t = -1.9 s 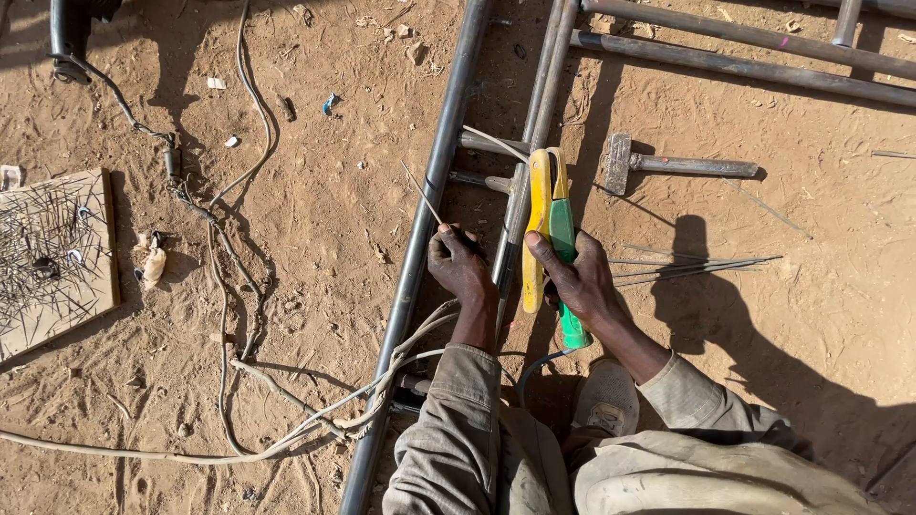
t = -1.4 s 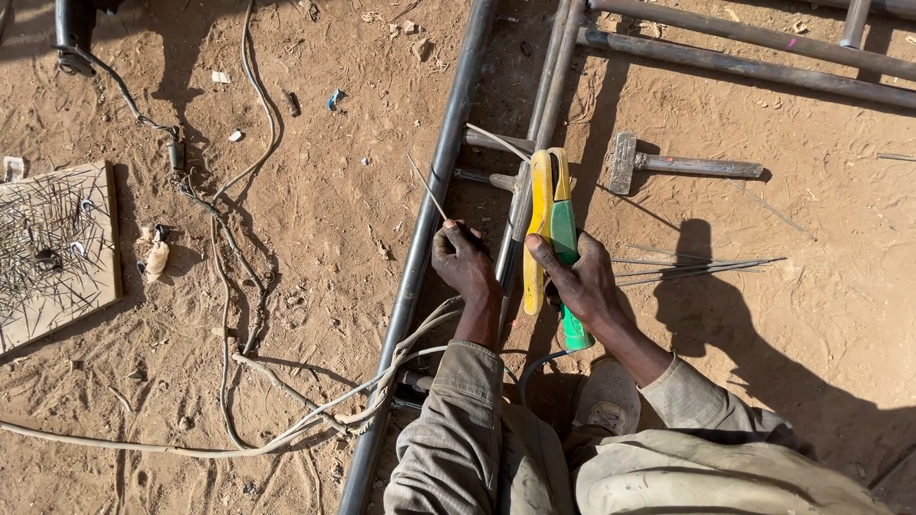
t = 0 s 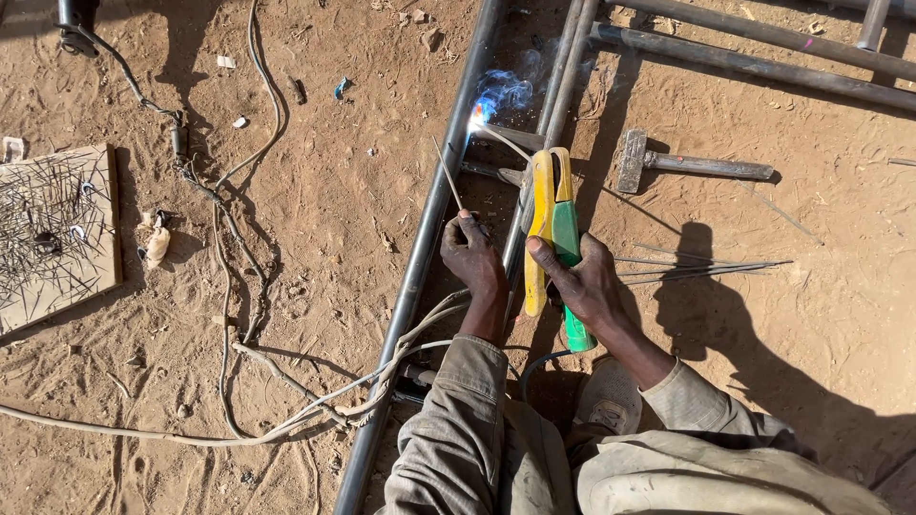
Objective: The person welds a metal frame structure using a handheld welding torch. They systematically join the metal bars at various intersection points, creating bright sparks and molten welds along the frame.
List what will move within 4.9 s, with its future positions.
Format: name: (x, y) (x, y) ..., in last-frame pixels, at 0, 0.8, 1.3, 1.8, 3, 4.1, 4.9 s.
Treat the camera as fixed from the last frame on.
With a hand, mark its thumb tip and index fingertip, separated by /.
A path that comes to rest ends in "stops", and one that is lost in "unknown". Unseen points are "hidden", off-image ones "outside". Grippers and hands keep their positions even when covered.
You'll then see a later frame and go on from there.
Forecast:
yellow and green welding electrode holder: (557, 240) (555, 244) (554, 244) (554, 246) (552, 247) (550, 249) (581, 262)
thin metal filler rod: (448, 176) (449, 177) (449, 176) (449, 177) (449, 176) (453, 175) (494, 166)
left hand: (464, 211)/(479, 219) (464, 211)/(476, 219) (467, 212)/(480, 220) (464, 212)/(478, 220) (462, 212)/(479, 218) (470, 209)/(485, 217) (493, 204)/(502, 215)
right hand: (531, 243)/(562, 270) (529, 247)/(559, 271) (531, 244)/(560, 269) (529, 244)/(558, 269) (528, 248)/(557, 272) (524, 248)/(557, 273) (557, 293)/(606, 292)

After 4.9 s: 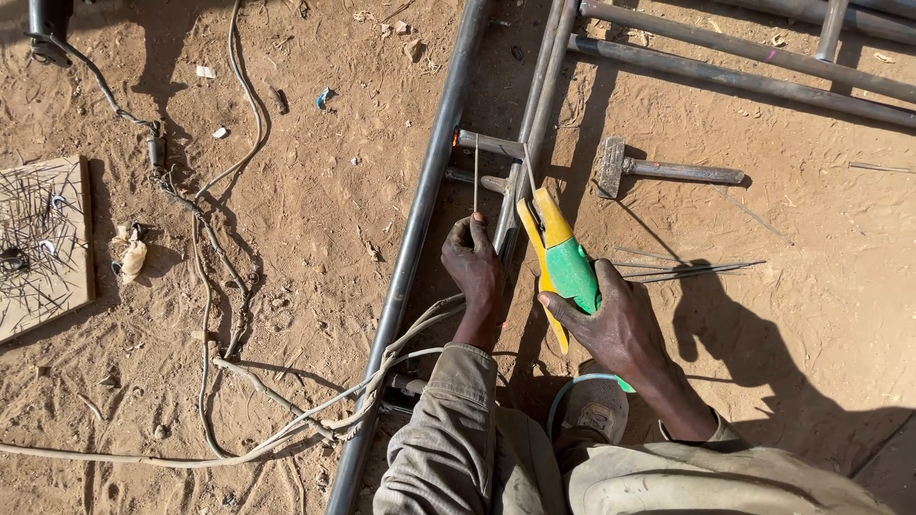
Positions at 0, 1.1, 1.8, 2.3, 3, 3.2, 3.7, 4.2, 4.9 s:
yellow and green welding electrode holder: (564, 267) (550, 258) (548, 258) (547, 259) (545, 262) stops
thin metal filler rod: (477, 175) (484, 173) (484, 173) (483, 173) (484, 174) (484, 175) (487, 175) (490, 175) (496, 180)
right hand: (541, 298)/(589, 296) (532, 287)/(575, 273) (528, 285)/(573, 270) (528, 285)/(575, 266) (528, 291)/(574, 268) (527, 291)/(575, 267) (527, 292)/(572, 273) (527, 288)/(570, 279) (524, 296)/(570, 280)

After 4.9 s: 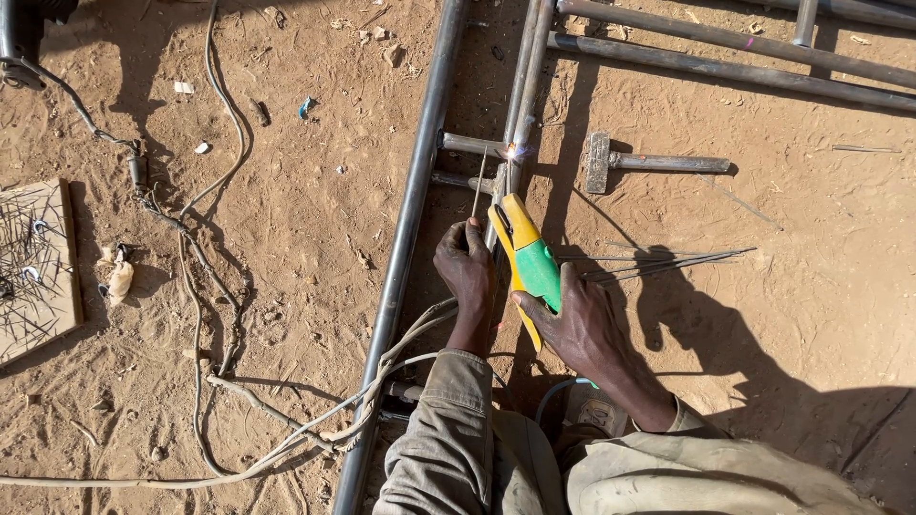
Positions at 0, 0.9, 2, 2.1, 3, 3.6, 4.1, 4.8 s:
yellow and green welding electrode holder: (531, 266) (531, 268) (529, 256) (529, 256) (529, 252) (528, 249) (530, 249) (606, 221)
right hand: (514, 298)/(560, 279) (514, 300)/(557, 288) (513, 285)/(557, 267) (512, 286)/(558, 267) (512, 279)/(555, 265) (511, 273)/(555, 255) (512, 274)/(559, 254) (582, 250)/(607, 248)

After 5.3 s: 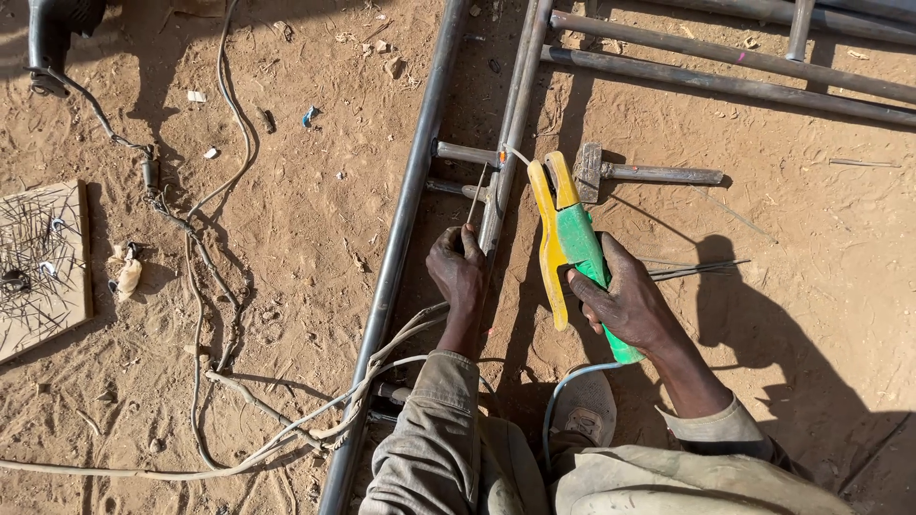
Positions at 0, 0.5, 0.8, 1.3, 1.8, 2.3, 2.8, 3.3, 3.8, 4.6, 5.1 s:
yellow and green welding electrode holder: (571, 245) (569, 243) (590, 230) (639, 150) (666, 70) (665, 37) (695, 42) (678, 31) (664, 34) stops
thin metal filler rod: (477, 195) (482, 193) (481, 196) (476, 209) (495, 188) (560, 58) (563, 17) (555, 20) stops
left hand: (465, 228)/(473, 241) (471, 228)/(477, 238) (473, 228)/(480, 241) (469, 243)/(474, 251) (487, 220)/(492, 223) (556, 96)/(553, 109) (552, 53)/(552, 60) (545, 56)/(546, 67) (552, 67)/(548, 61) stops
right hand: (569, 272)/(577, 271) (568, 270)/(581, 273) (579, 264)/(601, 267) (624, 186)/(646, 189) (649, 104)/(673, 111) (660, 64)/(677, 69) (691, 74)/(706, 79) (673, 64)/(691, 67) (664, 61)/(678, 67) stops

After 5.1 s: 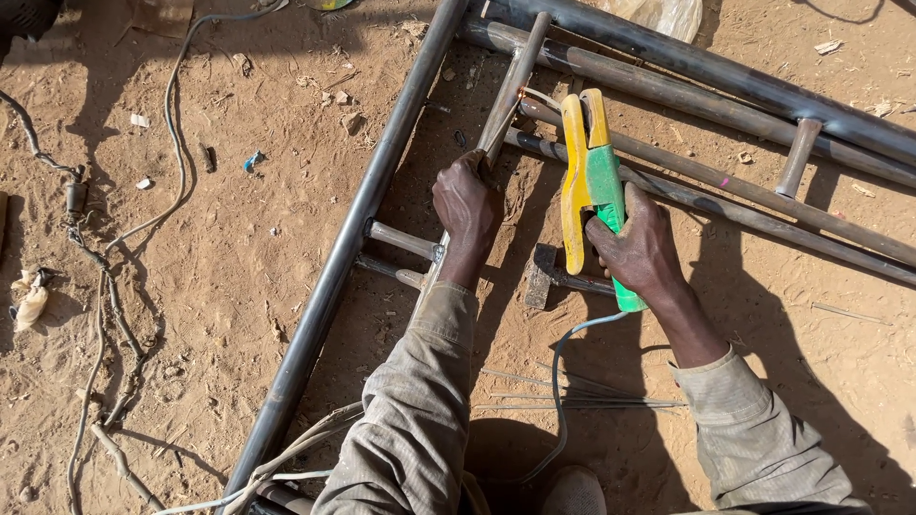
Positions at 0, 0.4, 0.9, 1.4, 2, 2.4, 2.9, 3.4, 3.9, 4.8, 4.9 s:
left hand: (492, 179)/(490, 174) (494, 179)/(489, 175) (494, 174)/(490, 174) (494, 169)/(498, 167) (498, 164)/(501, 167) (499, 166)/(502, 163) (495, 163)/(498, 159) (500, 161)/(500, 163) (498, 166)/(499, 160) stops

